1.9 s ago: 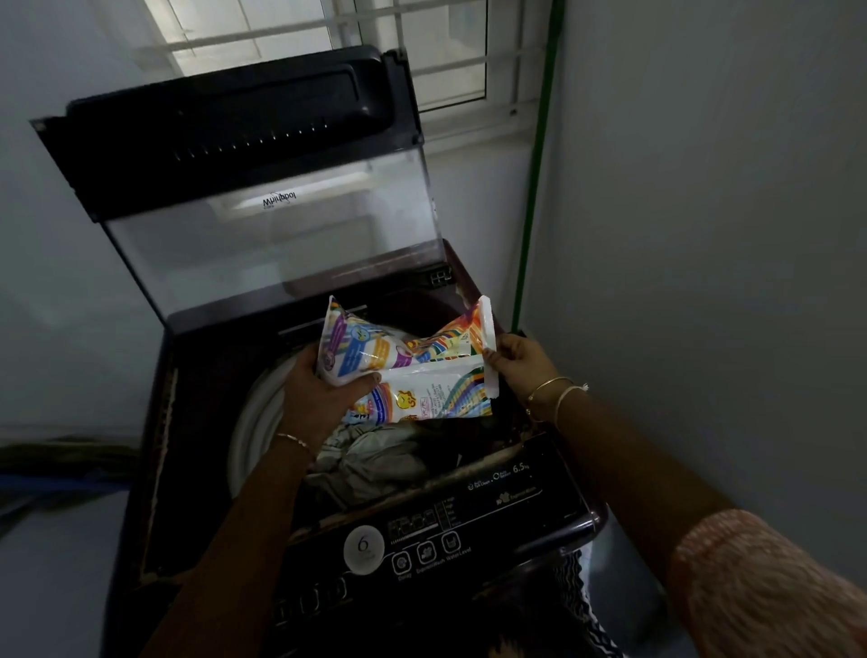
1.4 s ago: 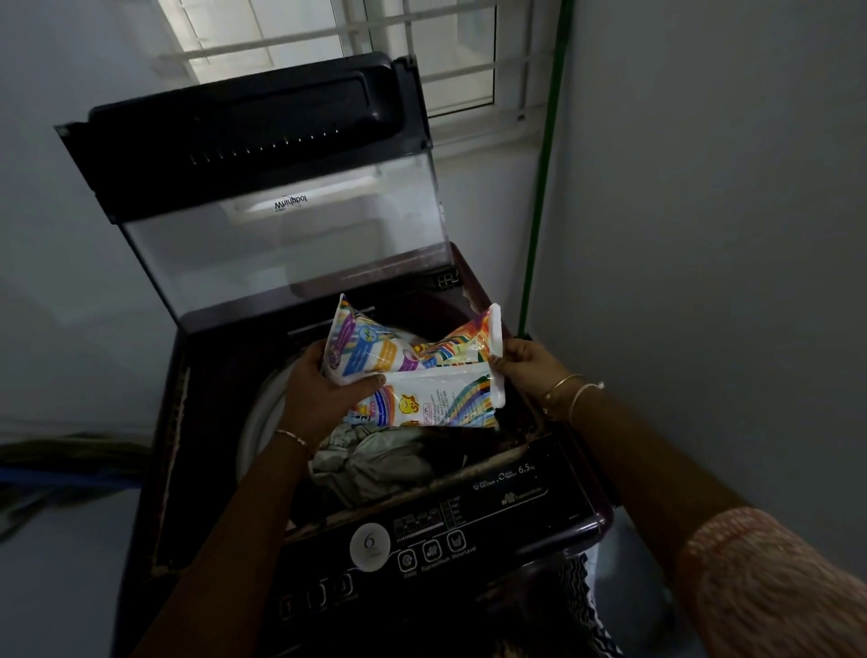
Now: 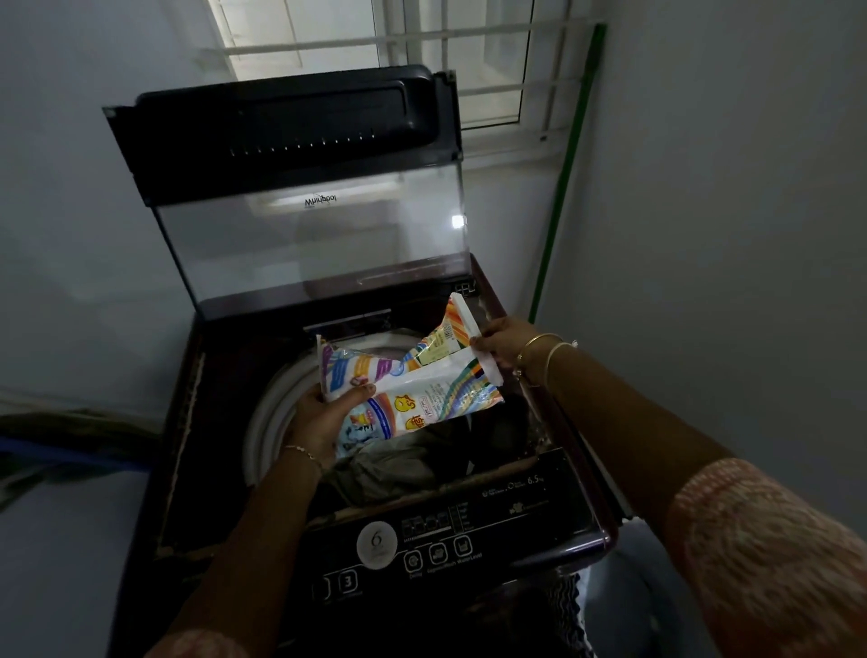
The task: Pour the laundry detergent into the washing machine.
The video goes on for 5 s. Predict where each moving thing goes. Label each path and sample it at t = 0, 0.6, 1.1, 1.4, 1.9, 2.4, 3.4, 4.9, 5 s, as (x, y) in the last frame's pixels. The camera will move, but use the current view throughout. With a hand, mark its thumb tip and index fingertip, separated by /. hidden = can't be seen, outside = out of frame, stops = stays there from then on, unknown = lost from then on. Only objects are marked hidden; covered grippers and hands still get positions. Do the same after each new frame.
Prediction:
colorful detergent packet: (410, 384) (411, 383) (367, 386) (338, 383) (241, 418) (22, 619) outside outside outside
left hand: (373, 391)/(366, 381) (380, 395)/(393, 392) (329, 396)/(367, 396) (284, 372)/(328, 388) (188, 360)/(231, 354) outside outside outside outside
right hand: (471, 343)/(473, 345) (449, 322)/(448, 327) (376, 315)/(375, 312) (333, 317)/(340, 310) (236, 324)/(245, 315) outside outside outside outside

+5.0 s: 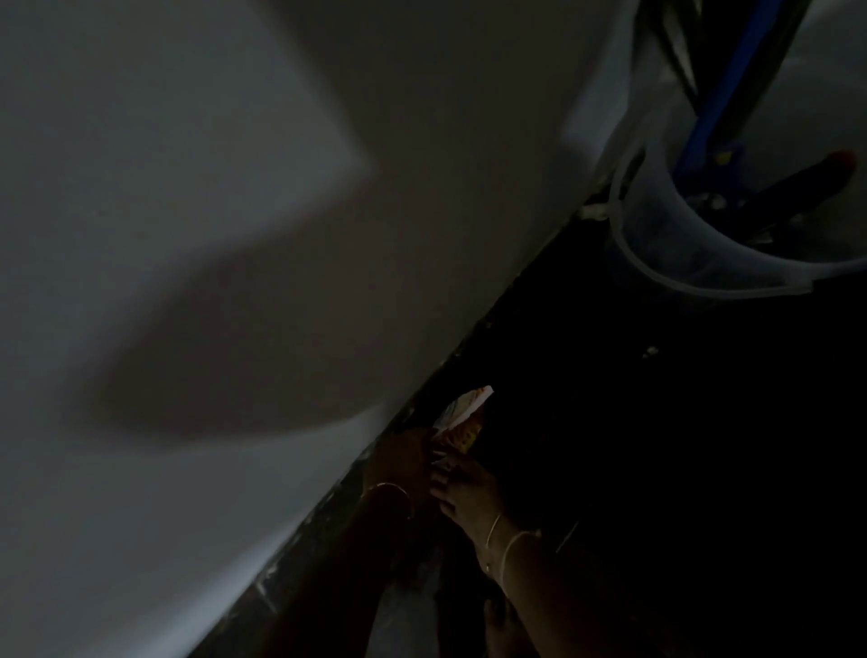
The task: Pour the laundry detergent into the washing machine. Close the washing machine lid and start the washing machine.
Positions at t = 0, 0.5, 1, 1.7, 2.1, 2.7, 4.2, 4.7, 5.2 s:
colorful detergent packet: (461, 423) (414, 420) (397, 462) hidden hidden hidden hidden hidden hidden
left hand: (432, 444)/(425, 428) (393, 432)/(384, 395) (398, 478)/(381, 426) unknown
right hand: (462, 470)/(445, 459) (445, 481)/(445, 459) (448, 518)/(454, 480) unknown

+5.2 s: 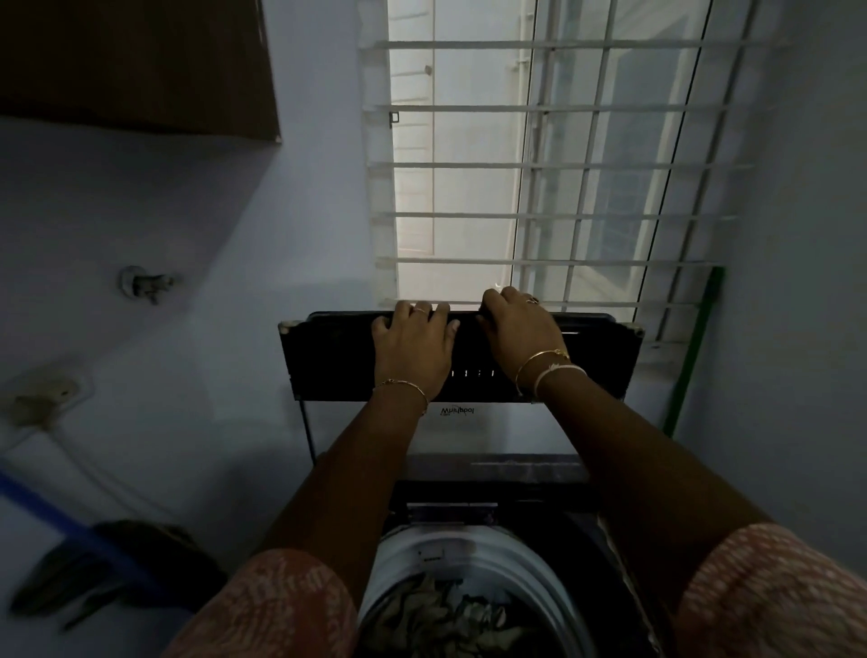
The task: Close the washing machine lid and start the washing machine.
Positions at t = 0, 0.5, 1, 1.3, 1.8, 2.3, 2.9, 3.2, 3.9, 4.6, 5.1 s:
glass washing machine lid with black handle: (458, 403) (456, 432) (451, 488) (454, 513) (466, 552) (463, 550) (457, 533) stops
left hand: (449, 319)/(439, 306) (464, 406)/(444, 406) (484, 637)/(428, 565) outside/(444, 588) outside outside outside outside (136, 613)/(113, 565) (76, 455)/(66, 407) (79, 433)/(79, 395)
right hand: (481, 311)/(488, 304) (491, 405)/(503, 398) (502, 615)/(515, 574) (489, 643)/(530, 641) outside outside outside outside (212, 599)/(201, 540) (138, 492)/(138, 455) (138, 478)/(143, 457)

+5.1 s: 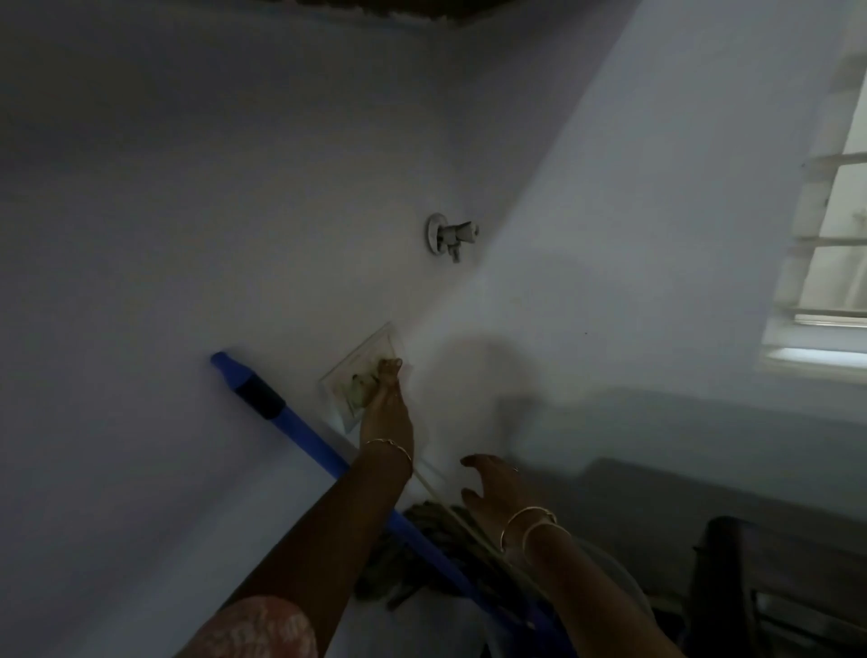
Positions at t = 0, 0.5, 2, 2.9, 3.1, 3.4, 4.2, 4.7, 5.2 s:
left hand: (403, 421)/(400, 375) (428, 440)/(400, 371) outside unknown
right hand: (462, 490)/(460, 457) (479, 504)/(480, 466) unknown

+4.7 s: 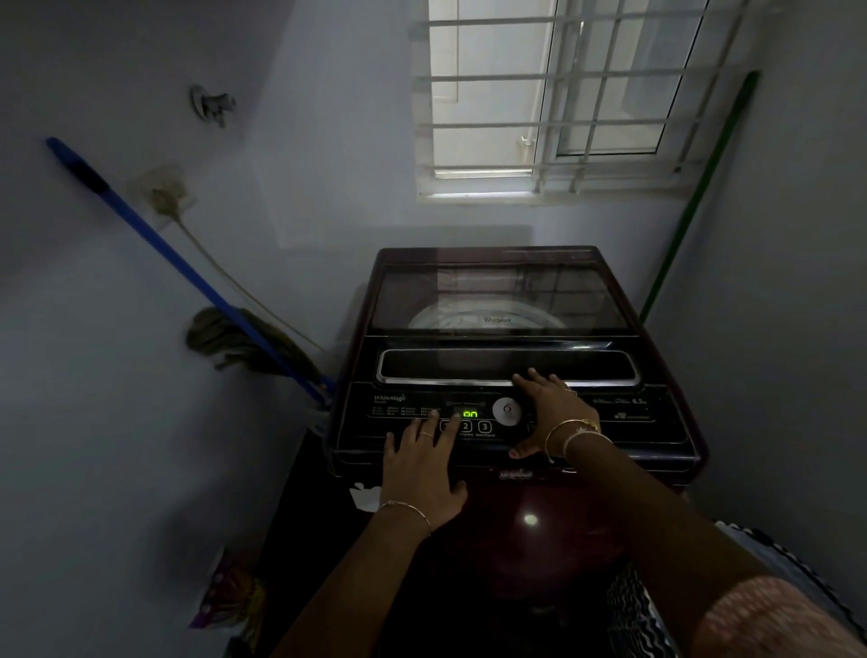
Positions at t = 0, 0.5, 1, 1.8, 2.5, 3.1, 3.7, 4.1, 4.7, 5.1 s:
left hand: (465, 476)/(455, 406) (465, 473)/(440, 403) (466, 477)/(456, 407) (463, 476)/(465, 412) (467, 487)/(466, 415) (467, 494)/(467, 415) (478, 494)/(485, 415) stops

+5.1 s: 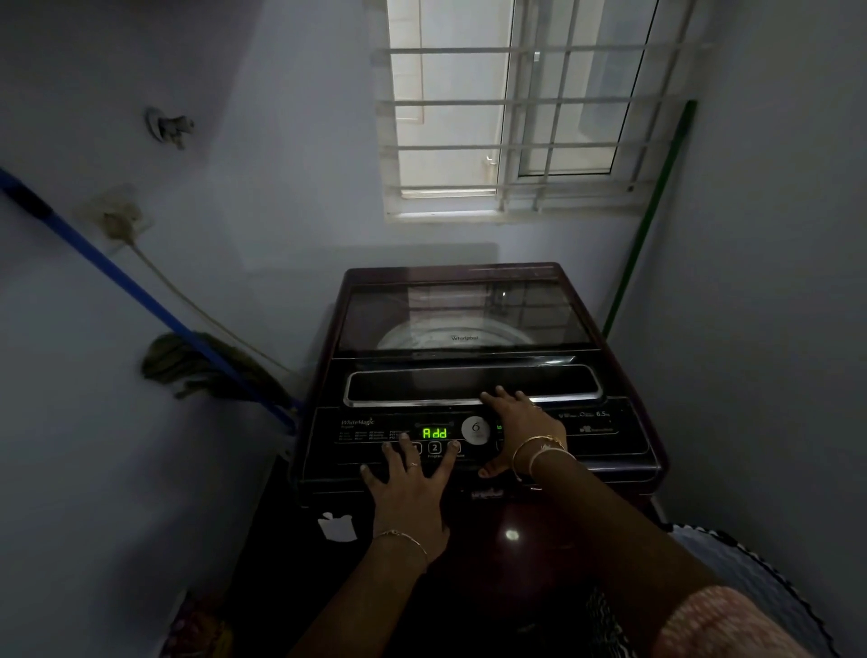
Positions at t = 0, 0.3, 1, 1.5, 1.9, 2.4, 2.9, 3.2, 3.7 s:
right hand: (487, 482)/(484, 389) (487, 481)/(484, 389) (486, 481)/(484, 389) (482, 473)/(505, 397) (482, 473)/(516, 404) (483, 472)/(514, 416) (508, 497)/(514, 445) (517, 517)/(508, 451) (518, 517)/(508, 452)

